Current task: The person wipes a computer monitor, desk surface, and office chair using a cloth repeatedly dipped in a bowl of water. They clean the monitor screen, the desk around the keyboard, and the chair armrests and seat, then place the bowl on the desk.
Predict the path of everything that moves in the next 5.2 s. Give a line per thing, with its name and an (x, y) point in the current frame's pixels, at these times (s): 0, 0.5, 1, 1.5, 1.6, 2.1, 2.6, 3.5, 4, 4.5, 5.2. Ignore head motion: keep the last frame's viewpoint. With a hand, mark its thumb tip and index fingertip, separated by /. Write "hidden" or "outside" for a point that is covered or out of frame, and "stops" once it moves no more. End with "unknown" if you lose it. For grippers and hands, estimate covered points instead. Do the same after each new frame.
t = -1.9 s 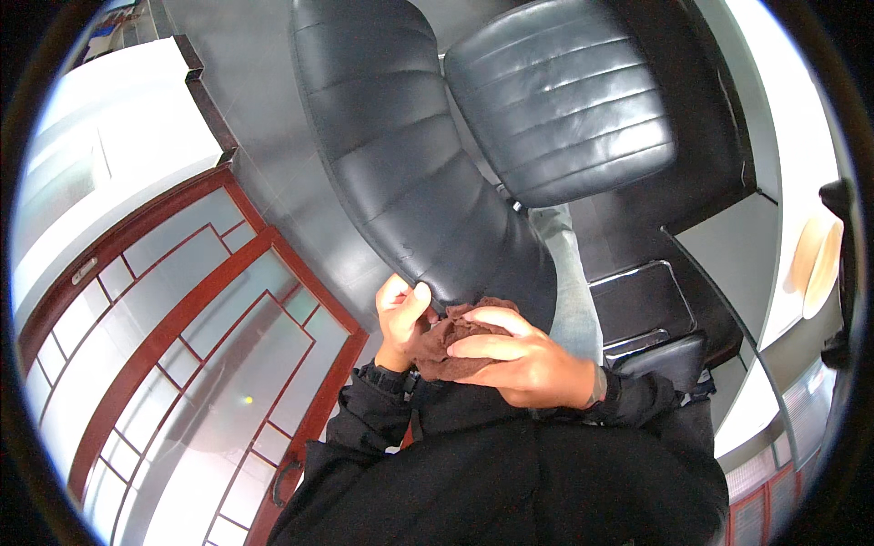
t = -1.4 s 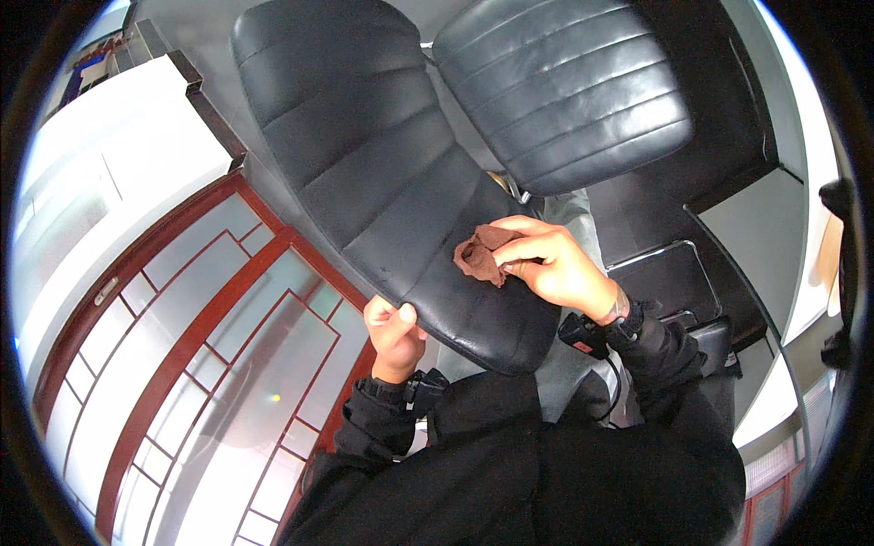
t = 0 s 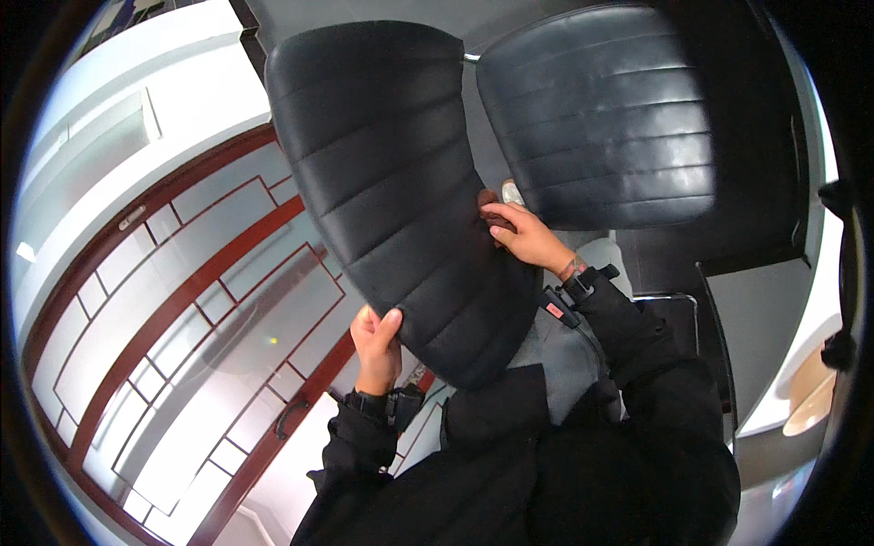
brown cloth: (493, 216) (406, 290) (449, 310) (478, 279) (484, 274) (502, 254) (438, 403) (442, 323) (528, 244) (469, 357) (443, 295)
left hand: (392, 314)/(391, 317) (405, 296)/(407, 308) (355, 232)/(361, 258) (355, 229)/(344, 257) (353, 232)/(340, 261) (353, 228)/(337, 258) (361, 227)/(346, 253) (328, 193)/(324, 216) (346, 193)/(328, 211) (342, 188)/(328, 207) (342, 185)/(324, 207)
right hand: (492, 232)/(484, 212) (422, 331)/(400, 302) (463, 333)/(449, 320) (496, 292)/(485, 287) (499, 293)/(490, 285) (506, 279)/(495, 263) (462, 425)/(446, 414) (438, 340)/(463, 324) (525, 257)/(533, 242) (465, 388)/(479, 371) (439, 351)/(444, 328)

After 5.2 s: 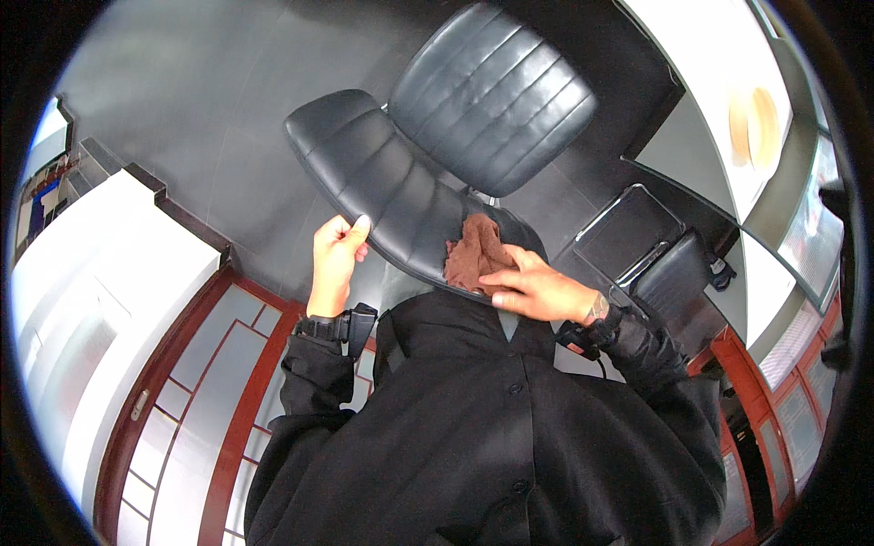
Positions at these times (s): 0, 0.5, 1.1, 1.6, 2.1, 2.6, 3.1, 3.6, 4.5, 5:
brown cloth: (477, 255) (540, 229) (482, 285) (506, 210) (478, 227) (572, 232) (493, 211) (571, 227) (529, 219) (512, 187)
left hand: (364, 216)/(357, 241) (365, 224)/(357, 245) (361, 220)/(349, 246) (379, 265)/(377, 257) (486, 324)/(485, 317) (471, 337)/(471, 330) unknown
right hand: (502, 296)/(492, 279) (545, 232)/(548, 232) (506, 300)/(502, 282) (520, 213)/(514, 202) (509, 240)/(491, 226) (564, 224)/(560, 220) (505, 228)/(494, 218) (562, 215)/(562, 215) (526, 212)/(524, 208) (520, 190)/(510, 175)

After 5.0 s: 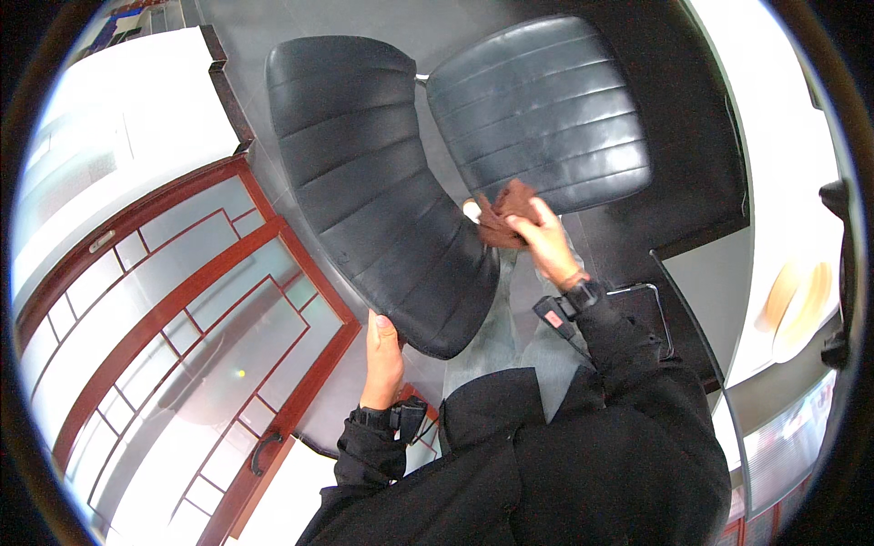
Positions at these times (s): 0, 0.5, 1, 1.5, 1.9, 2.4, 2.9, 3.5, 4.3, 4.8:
brown cloth: (504, 217) (511, 270) (465, 242) (391, 241) (454, 182) (430, 201) (323, 227) (457, 189) (331, 231) (394, 186)
left hand: (379, 315)/(385, 288) (382, 316)/(384, 288) (386, 315)/(393, 288) (391, 309)/(401, 284) (403, 321)/(407, 305) (361, 264)/(360, 242) (352, 261)/(343, 225) (331, 239)/(342, 214) (354, 235)/(357, 214) (329, 235)/(357, 211)
right hand: (510, 225)/(509, 204) (524, 279)/(512, 263) (466, 259)/(465, 240) (414, 266)/(382, 247) (452, 187)/(453, 178) (423, 210)/(422, 200) (342, 246)/(317, 225) (451, 190)/(460, 182) (347, 262)/(319, 247) (400, 198)/(388, 183)

